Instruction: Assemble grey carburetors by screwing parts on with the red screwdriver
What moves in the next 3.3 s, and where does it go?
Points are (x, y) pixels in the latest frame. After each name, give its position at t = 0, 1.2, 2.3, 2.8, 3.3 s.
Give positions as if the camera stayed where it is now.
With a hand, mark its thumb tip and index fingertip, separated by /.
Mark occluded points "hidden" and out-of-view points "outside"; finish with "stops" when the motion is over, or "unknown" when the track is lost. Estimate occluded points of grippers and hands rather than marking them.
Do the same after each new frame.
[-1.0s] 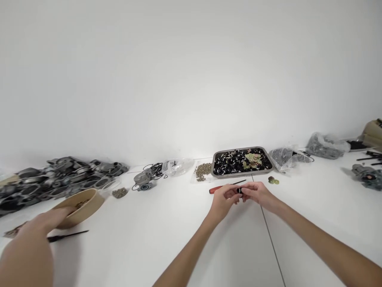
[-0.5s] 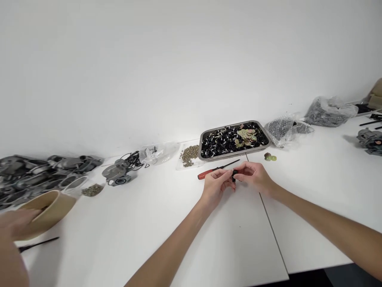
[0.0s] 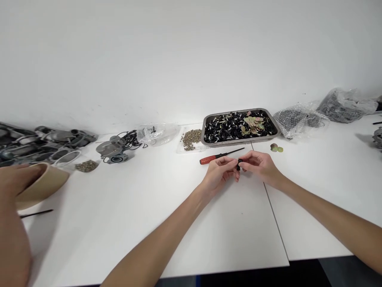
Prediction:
left hand: (241, 160)/(236, 165) (246, 169)/(239, 164) (243, 163)/(237, 164) stops

